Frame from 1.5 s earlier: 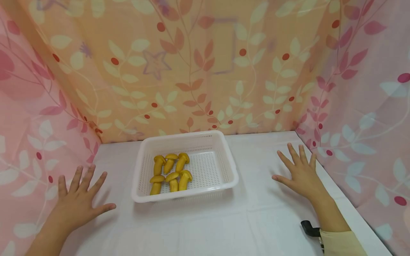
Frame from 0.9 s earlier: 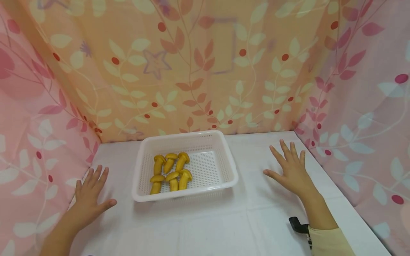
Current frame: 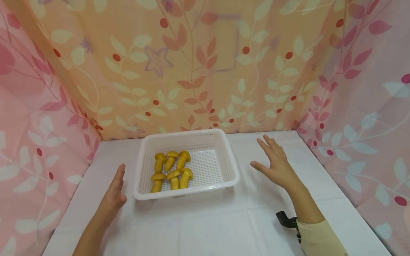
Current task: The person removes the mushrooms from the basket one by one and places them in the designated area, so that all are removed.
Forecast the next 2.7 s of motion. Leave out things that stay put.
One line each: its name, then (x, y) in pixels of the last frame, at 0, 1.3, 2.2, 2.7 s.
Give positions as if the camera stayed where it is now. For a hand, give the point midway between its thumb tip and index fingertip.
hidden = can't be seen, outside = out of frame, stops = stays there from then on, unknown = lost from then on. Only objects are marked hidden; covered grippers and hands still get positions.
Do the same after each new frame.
left hand: (123, 179) (138, 184) stops
right hand: (255, 152) (217, 122) (187, 126) (182, 139)

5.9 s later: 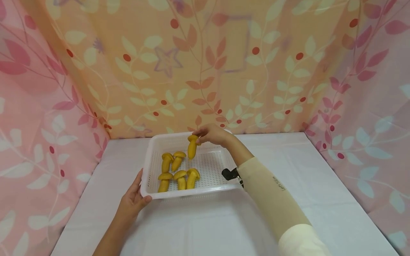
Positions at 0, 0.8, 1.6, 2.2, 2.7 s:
yellow mushroom: (192, 146) (214, 145) (245, 144) (253, 147) (253, 148)
right hand: (193, 139) (217, 137) (249, 137) (257, 139) (255, 141)

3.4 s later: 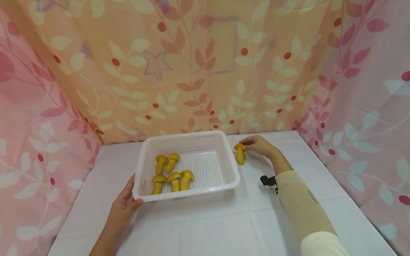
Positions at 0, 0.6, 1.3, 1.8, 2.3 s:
right hand: (241, 146) (240, 147) (240, 144) (236, 132) (226, 116)

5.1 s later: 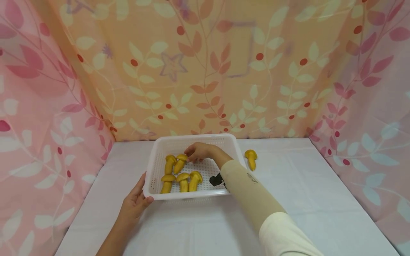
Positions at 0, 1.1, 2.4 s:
yellow mushroom: (181, 163) (179, 164) (180, 153)
right hand: (184, 159) (182, 159) (182, 146)

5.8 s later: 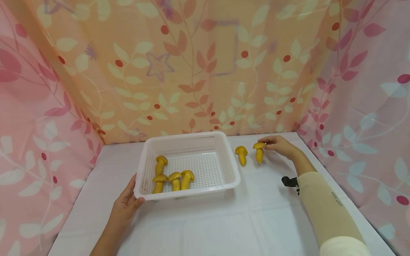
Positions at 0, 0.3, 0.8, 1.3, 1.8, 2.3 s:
right hand: (261, 144) (259, 148) (259, 149) (259, 149) (258, 131) (233, 116)

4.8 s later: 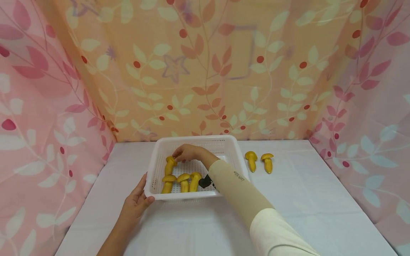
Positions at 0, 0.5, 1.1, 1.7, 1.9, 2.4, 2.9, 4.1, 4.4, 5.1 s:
yellow mushroom: (170, 165) (169, 165) (169, 162) (168, 158) (171, 156) (180, 154) (195, 152) (253, 145) (267, 146) (284, 154)
right hand: (172, 160) (171, 161) (169, 156) (169, 151) (171, 149) (182, 147) (197, 144) (256, 137) (272, 138) (289, 147)

